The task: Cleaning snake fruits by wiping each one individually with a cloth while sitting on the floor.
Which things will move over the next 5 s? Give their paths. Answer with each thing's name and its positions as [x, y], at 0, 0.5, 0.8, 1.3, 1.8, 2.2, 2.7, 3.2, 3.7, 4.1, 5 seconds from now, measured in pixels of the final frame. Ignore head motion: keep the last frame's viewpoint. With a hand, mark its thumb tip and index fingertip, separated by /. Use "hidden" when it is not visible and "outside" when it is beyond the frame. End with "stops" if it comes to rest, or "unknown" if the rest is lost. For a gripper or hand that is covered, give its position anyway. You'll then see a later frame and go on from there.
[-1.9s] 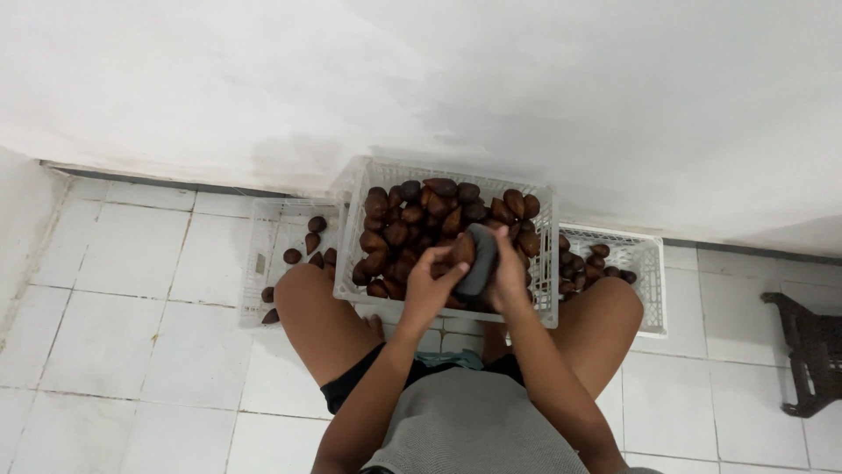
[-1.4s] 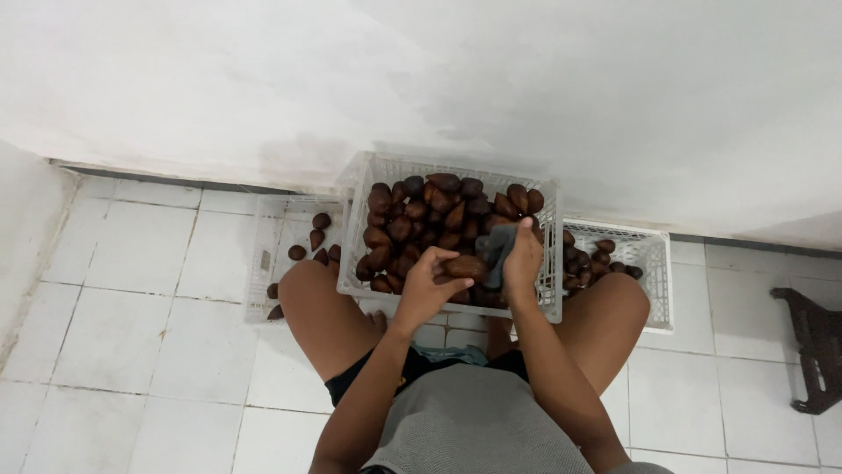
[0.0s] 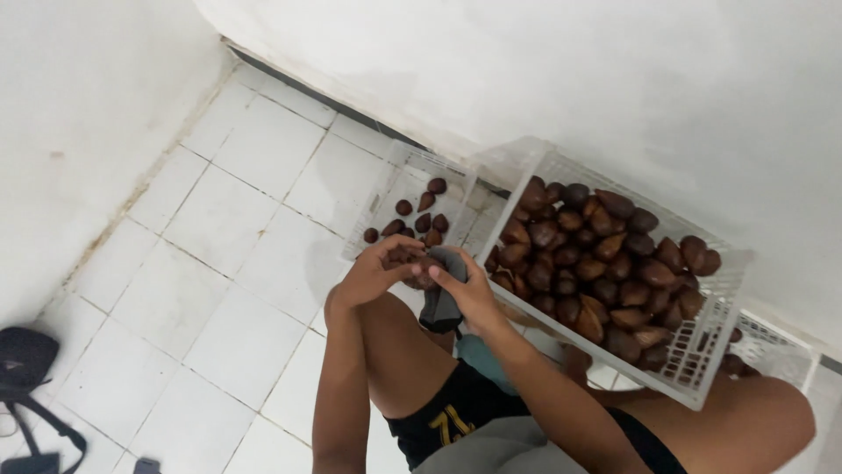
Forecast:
gray cloth with black trim: [443, 290] [411, 285] [402, 262] [406, 255] [412, 250] [512, 257] [606, 307] [606, 305] [644, 291] [709, 292] [723, 301]
left hand: [424, 267]/[425, 245] [375, 207]/[372, 204] [381, 207]/[376, 205] [387, 201]/[385, 198] [418, 198]/[411, 192] [534, 253]/[539, 224] [616, 296]/[580, 257] [606, 280]/[608, 263] [599, 287]/[593, 262] [563, 244]/[556, 233] [573, 237]/[578, 224]
right hand: [428, 262]/[438, 246] [404, 257]/[416, 260] [402, 232]/[420, 246] [408, 230]/[422, 247] [407, 227]/[417, 216] [517, 237]/[520, 224] [634, 312]/[634, 291] [613, 327]/[621, 294] [662, 301]/[670, 277] [742, 291]/[735, 284] [762, 299]/[752, 293]

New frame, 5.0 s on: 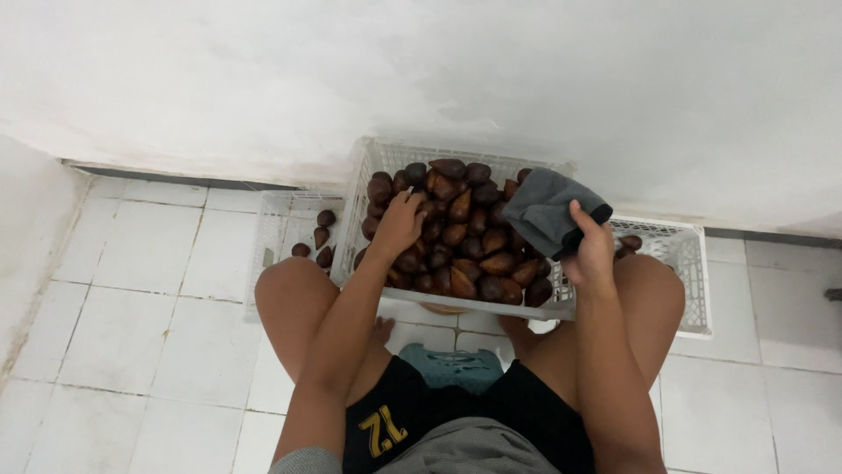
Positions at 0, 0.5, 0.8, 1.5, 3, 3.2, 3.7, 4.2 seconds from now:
gray cloth with black trim: [551, 212] [537, 224] [536, 224] [532, 221] [480, 229] [482, 231] [471, 231] [500, 221]
brown snake fruit: hidden [428, 243] [428, 244] [445, 228] [453, 227] [459, 240] [449, 232] [452, 218]
left hand: [424, 212]/[424, 198] [413, 250]/[436, 229] [414, 250]/[437, 229] [451, 240]/[450, 218] [458, 235]/[455, 212] [465, 248]/[471, 232] [455, 241]/[451, 224] [447, 223]/[444, 216]
right hand: [571, 196]/[574, 195] [543, 210]/[551, 205] [547, 208]/[554, 205] [535, 203]/[549, 202] [464, 254]/[476, 204] [475, 231]/[482, 203] [457, 248]/[466, 206] [502, 225]/[510, 187]

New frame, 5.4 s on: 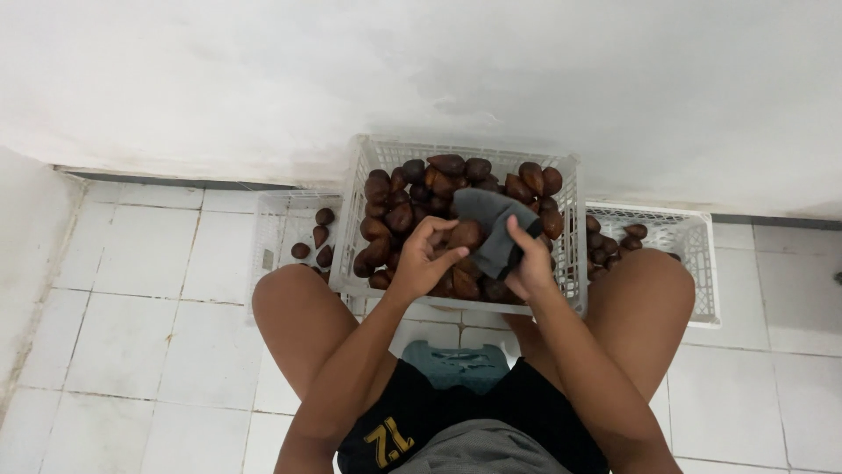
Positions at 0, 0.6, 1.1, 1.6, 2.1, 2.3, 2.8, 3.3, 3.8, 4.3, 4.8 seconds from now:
gray cloth with black trim: [497, 228] [492, 233] [476, 236] [476, 236] [479, 239] [489, 240] [462, 250] [488, 244] [503, 239] [498, 241] [454, 246]
brown snake fruit: [463, 236] [467, 242] [447, 231] [448, 235] [464, 252] [470, 252] [440, 253] [469, 252] [483, 240] [476, 241] [435, 252]
left hand: [464, 246]/[456, 223] [470, 254]/[463, 230] [455, 240]/[449, 222] [452, 234]/[452, 226] [467, 261]/[476, 243] [474, 261]/[480, 240] [453, 244]/[457, 237] [467, 260]/[482, 244] [467, 250]/[461, 235] [454, 242]/[459, 240] [444, 240]/[449, 229]
right hand: [508, 211]/[500, 204] [502, 216]/[497, 209] [470, 242]/[470, 210] [466, 262]/[474, 210] [472, 218]/[485, 223] [487, 201]/[497, 226] [443, 278]/[452, 231] [490, 210]/[486, 225] [513, 201]/[508, 238] [509, 209]/[497, 237] [444, 273]/[448, 226]

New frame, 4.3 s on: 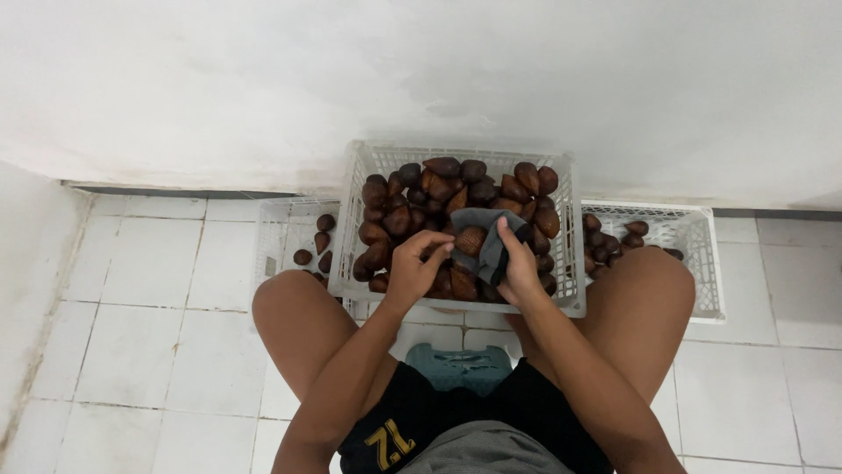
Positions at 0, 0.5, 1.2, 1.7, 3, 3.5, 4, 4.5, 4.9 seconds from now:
gray cloth with black trim: [491, 241] [448, 247] [464, 242] [459, 240] [463, 241] [482, 241] [478, 249] [470, 238] [472, 247]
brown snake fruit: [470, 241] [431, 254] [442, 242] [437, 239] [446, 248] [458, 239] [454, 248] [445, 241] [452, 251]
left hand: [449, 243]/[454, 241] [440, 241]/[444, 231] [448, 245]/[445, 231] [443, 242]/[437, 223] [452, 257]/[449, 236] [460, 251]/[453, 225] [454, 260]/[458, 239] [453, 245]/[448, 224] [457, 264]/[454, 240]
right hand: [501, 208]/[491, 237] [439, 274]/[441, 228] [460, 246]/[462, 215] [454, 252]/[461, 214] [457, 254]/[462, 218] [470, 216]/[496, 224] [468, 224]/[490, 234] [461, 255]/[470, 215] [473, 221]/[480, 229]

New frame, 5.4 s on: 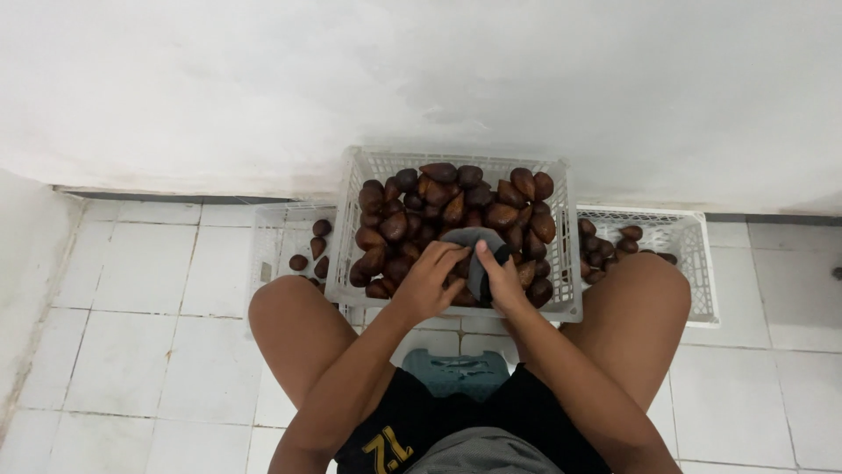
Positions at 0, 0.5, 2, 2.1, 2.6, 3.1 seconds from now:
gray cloth with black trim: [479, 257] [506, 244] [497, 244] [503, 243] [493, 253] [470, 257]
left hand: [465, 274]/[471, 251] [464, 276]/[454, 247] [466, 275]/[463, 248] [461, 263]/[452, 237] [467, 277]/[462, 256] [461, 273]/[457, 265]
right hand: [470, 235]/[475, 230] [523, 224]/[509, 236] [497, 223]/[499, 261] [513, 228]/[503, 233] [477, 243]/[488, 243] [455, 262]/[462, 242]

